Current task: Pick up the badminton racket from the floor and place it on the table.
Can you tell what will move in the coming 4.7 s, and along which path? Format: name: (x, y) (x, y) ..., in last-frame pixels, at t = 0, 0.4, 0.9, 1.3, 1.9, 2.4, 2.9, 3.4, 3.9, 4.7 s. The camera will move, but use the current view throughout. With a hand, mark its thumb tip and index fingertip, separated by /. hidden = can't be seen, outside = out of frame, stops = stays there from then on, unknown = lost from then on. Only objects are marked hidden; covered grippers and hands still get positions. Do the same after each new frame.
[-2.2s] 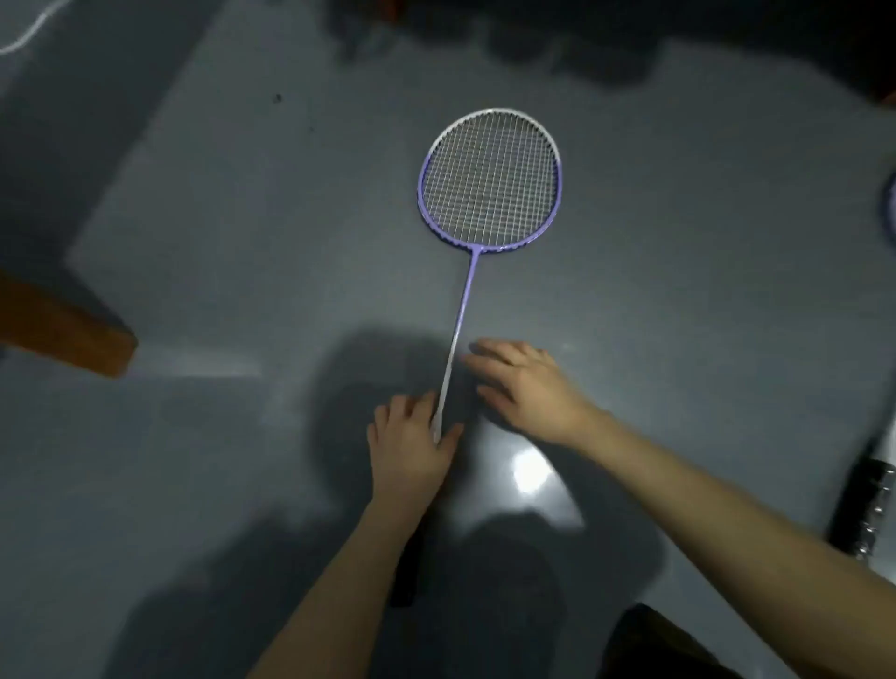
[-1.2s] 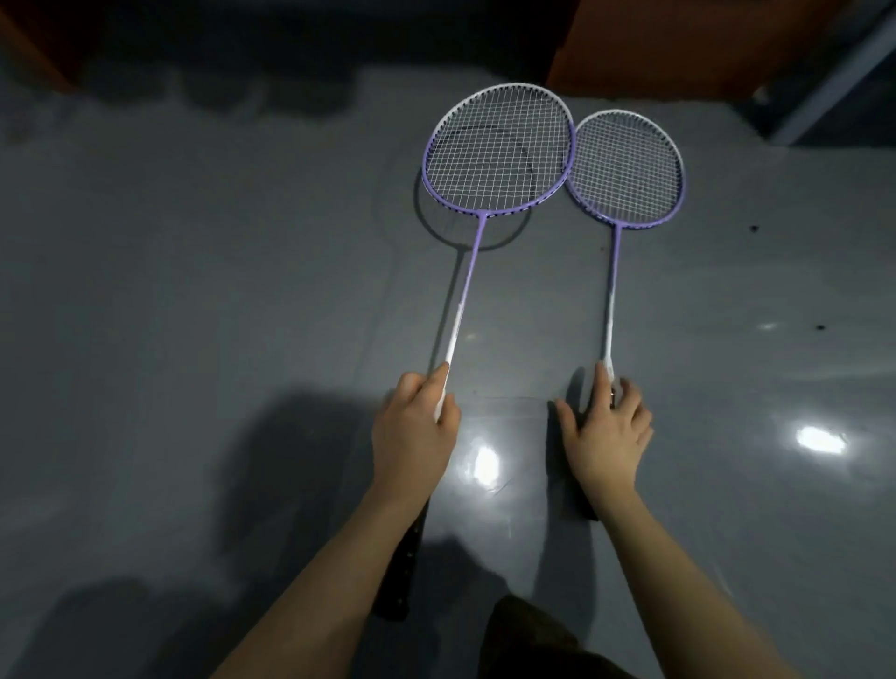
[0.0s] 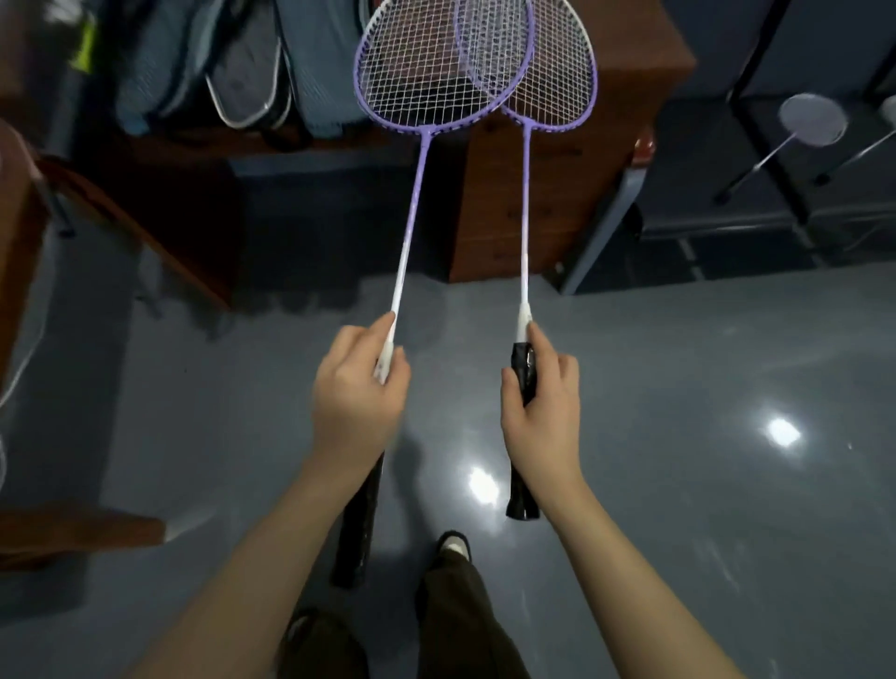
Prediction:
purple and white badminton racket: (412, 224) outside outside outside outside stops
purple and white badminton racket: (526, 210) outside outside outside outside outside outside stops
green and blue badminton racket: (90, 28) (90, 28) (90, 28) (90, 28) (90, 28) (90, 28) (90, 28) (119, 9) outside outside
left hand: (396, 350)/(393, 312) (353, 122)/(341, 72) outside outside (343, 33)/(326, 12) (317, 20)/(309, 7) (133, 5)/outside (96, 32)/(93, 24) outside outside
right hand: (510, 371)/(534, 322) (495, 150)/(518, 82) outside outside outside (356, 16)/outside outside outside outside outside

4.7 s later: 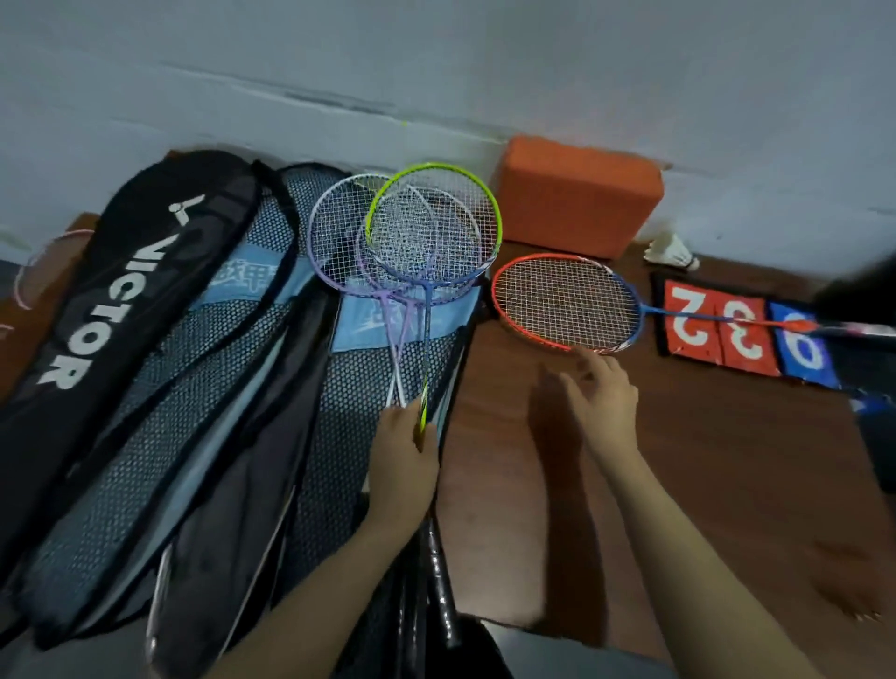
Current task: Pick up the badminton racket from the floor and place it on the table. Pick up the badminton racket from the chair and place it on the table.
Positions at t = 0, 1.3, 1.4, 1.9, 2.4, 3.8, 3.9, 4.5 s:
green and blue badminton racket: (426, 350) (436, 397) stops
orange and blue badminton racket: (707, 318) (668, 455) (656, 469) (576, 444) (456, 378) (454, 409) stops
left hand: (427, 424)/(424, 400) (541, 341)/(511, 314) (523, 341)/(495, 316) (500, 359)/(460, 305) (394, 328)/(386, 292) outside outside outside
right hand: (564, 374)/(576, 345) (571, 384)/(565, 367) (593, 401)/(600, 369) (567, 436)/(566, 406) (424, 348)/(434, 324) outside outside outside

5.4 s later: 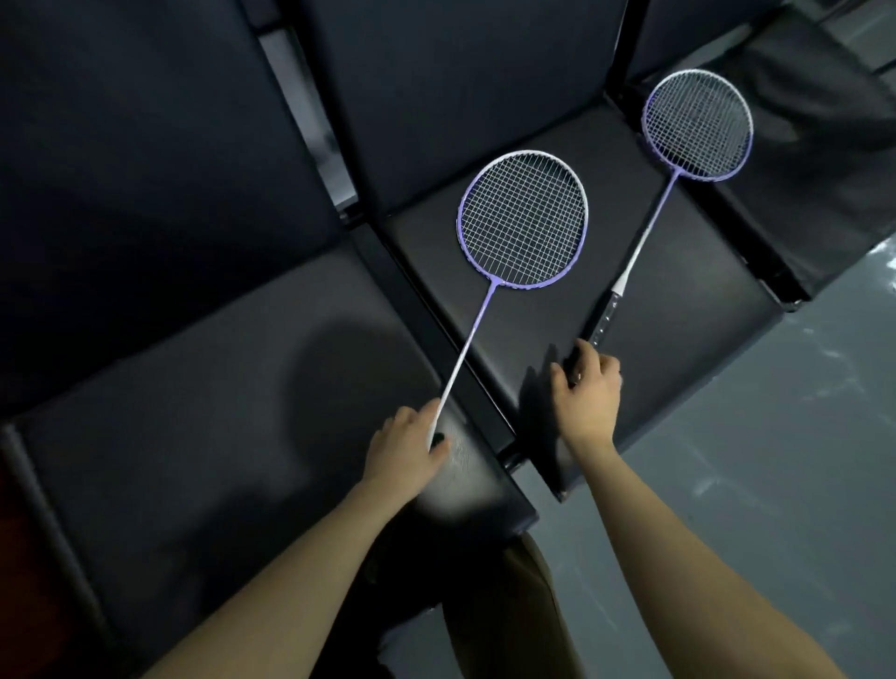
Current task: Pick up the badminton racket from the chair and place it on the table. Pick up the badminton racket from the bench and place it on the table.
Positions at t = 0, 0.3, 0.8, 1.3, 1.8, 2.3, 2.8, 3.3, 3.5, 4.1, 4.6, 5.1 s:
purple and white badminton racket: (473, 330) (477, 321) (468, 306) outside hidden hidden hidden hidden hidden hidden hidden hidden
purple and white badminton racket: (654, 217) (647, 219) (626, 224) hidden hidden hidden hidden hidden hidden hidden hidden hidden
left hand: (451, 435)/(438, 393) (446, 421)/(452, 379) (433, 401)/(431, 365) outside unknown
right hand: (557, 367)/(579, 344) (551, 345)/(593, 326) (564, 357)/(592, 327) outside/(306, 663) unknown

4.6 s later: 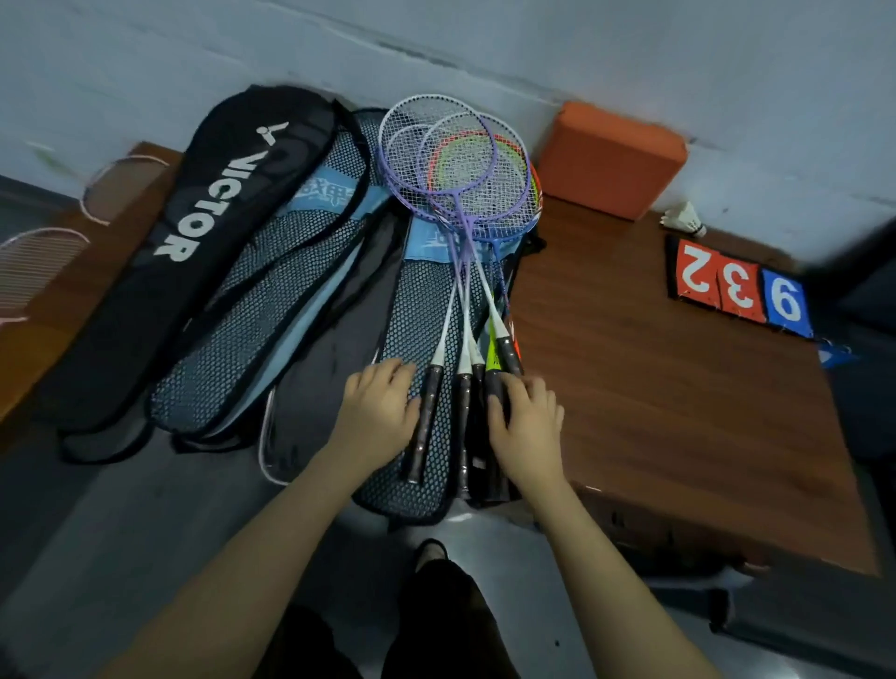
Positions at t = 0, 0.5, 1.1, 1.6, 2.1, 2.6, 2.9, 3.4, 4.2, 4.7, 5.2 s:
pink badminton racket: (31, 273) (31, 273) (31, 273) (31, 273) outside outside outside outside (216, 173) (393, 201) (477, 254)
pink badminton racket: (119, 192) (119, 192) (119, 192) (119, 192) (107, 260) (63, 239) outside outside (426, 156) (522, 176) (528, 201)
left hand: (415, 401)/(407, 380) outside outside outside outside outside outside outside (201, 177)/(208, 138) (400, 210)/(399, 172) (484, 268)/(473, 243)
right hand: (494, 398)/(499, 375) (106, 469)/(117, 452) outside outside/(4, 331) (75, 335)/(107, 310) (20, 307)/(48, 282) outside outside (334, 305)/(373, 267) (471, 319)/(502, 283) (537, 332)/(555, 293)

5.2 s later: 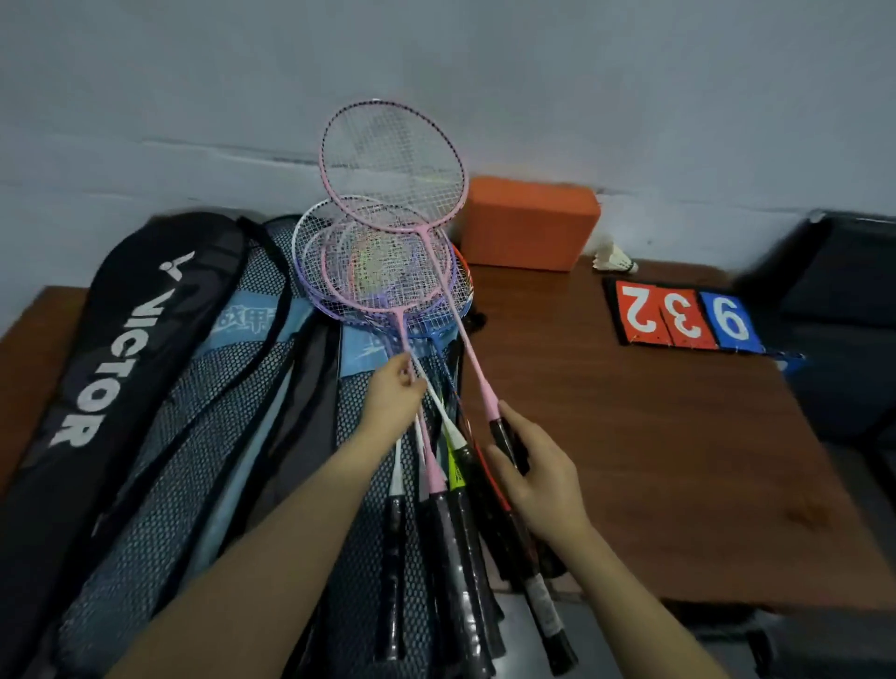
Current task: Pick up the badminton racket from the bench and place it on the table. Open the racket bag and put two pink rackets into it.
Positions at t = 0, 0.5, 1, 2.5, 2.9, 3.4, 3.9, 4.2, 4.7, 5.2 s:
pink badminton racket: (412, 371) (398, 417) (406, 364) stops
pink badminton racket: (452, 305) (432, 341) (435, 341) (425, 341) stops
black Victor racket bag: (80, 427) (80, 427) (80, 427) (80, 427) (82, 432) (36, 419) (73, 390) (118, 381) (227, 364) (275, 373)
left hand: (424, 379)/(408, 351) (404, 481)/(398, 439) (415, 404)/(406, 383) (124, 491)/(106, 450) (75, 464)/(89, 436) outside (19, 412)/outside (57, 379)/(39, 327) (179, 342)/(174, 307) (273, 357)/(268, 324)
right hand: (493, 448)/(501, 401) (482, 456)/(482, 413) (488, 452)/(483, 418) (149, 451)/(154, 426) (130, 446)/(144, 418) (68, 418)/(74, 375) (67, 403)/(57, 370) (122, 394)/(118, 358) (274, 371)/(271, 342) (416, 358)/(434, 338)

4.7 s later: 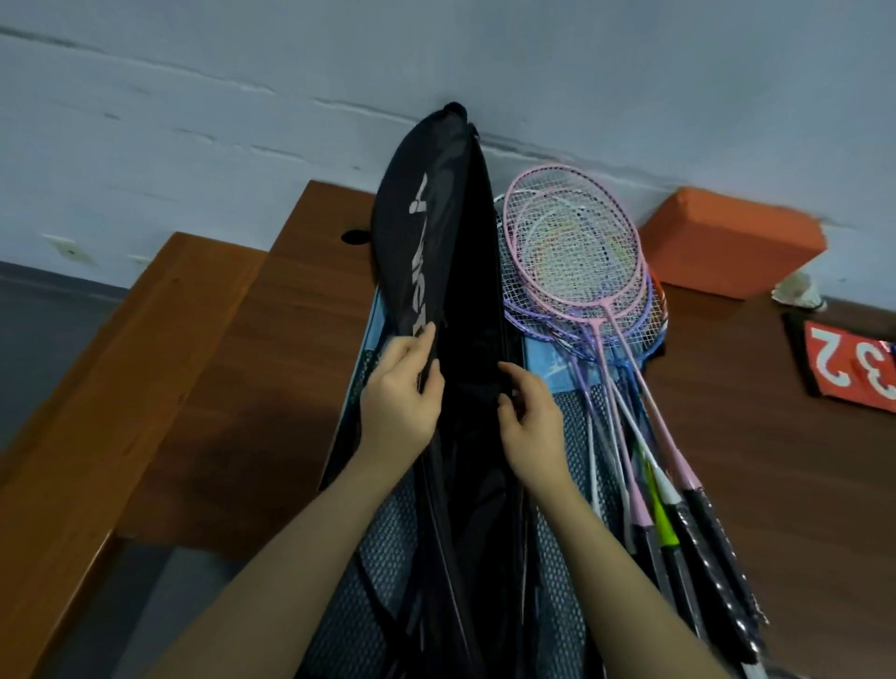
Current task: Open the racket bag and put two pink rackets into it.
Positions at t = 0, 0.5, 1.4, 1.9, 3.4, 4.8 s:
pink badminton racket: (612, 399) (612, 399) (605, 382) (616, 383) (524, 428) (488, 465)
pink badminton racket: (640, 378) (639, 370) (616, 383) (619, 378) (527, 428) (488, 441)
black Victor racket bag: (448, 378) (489, 391) (478, 390) (474, 390) (475, 397) (444, 434)
left hand: (435, 361)/(428, 320) (504, 381)/(499, 343) (492, 389)/(490, 353) (477, 383)/(476, 348) (487, 392)/(489, 353) (473, 537)/(471, 479)
right hand: (502, 395)/(500, 362) (629, 395)/(646, 374) (606, 402)/(620, 381) (621, 404)/(623, 376) (531, 445)/(520, 413) (504, 551)/(508, 509)

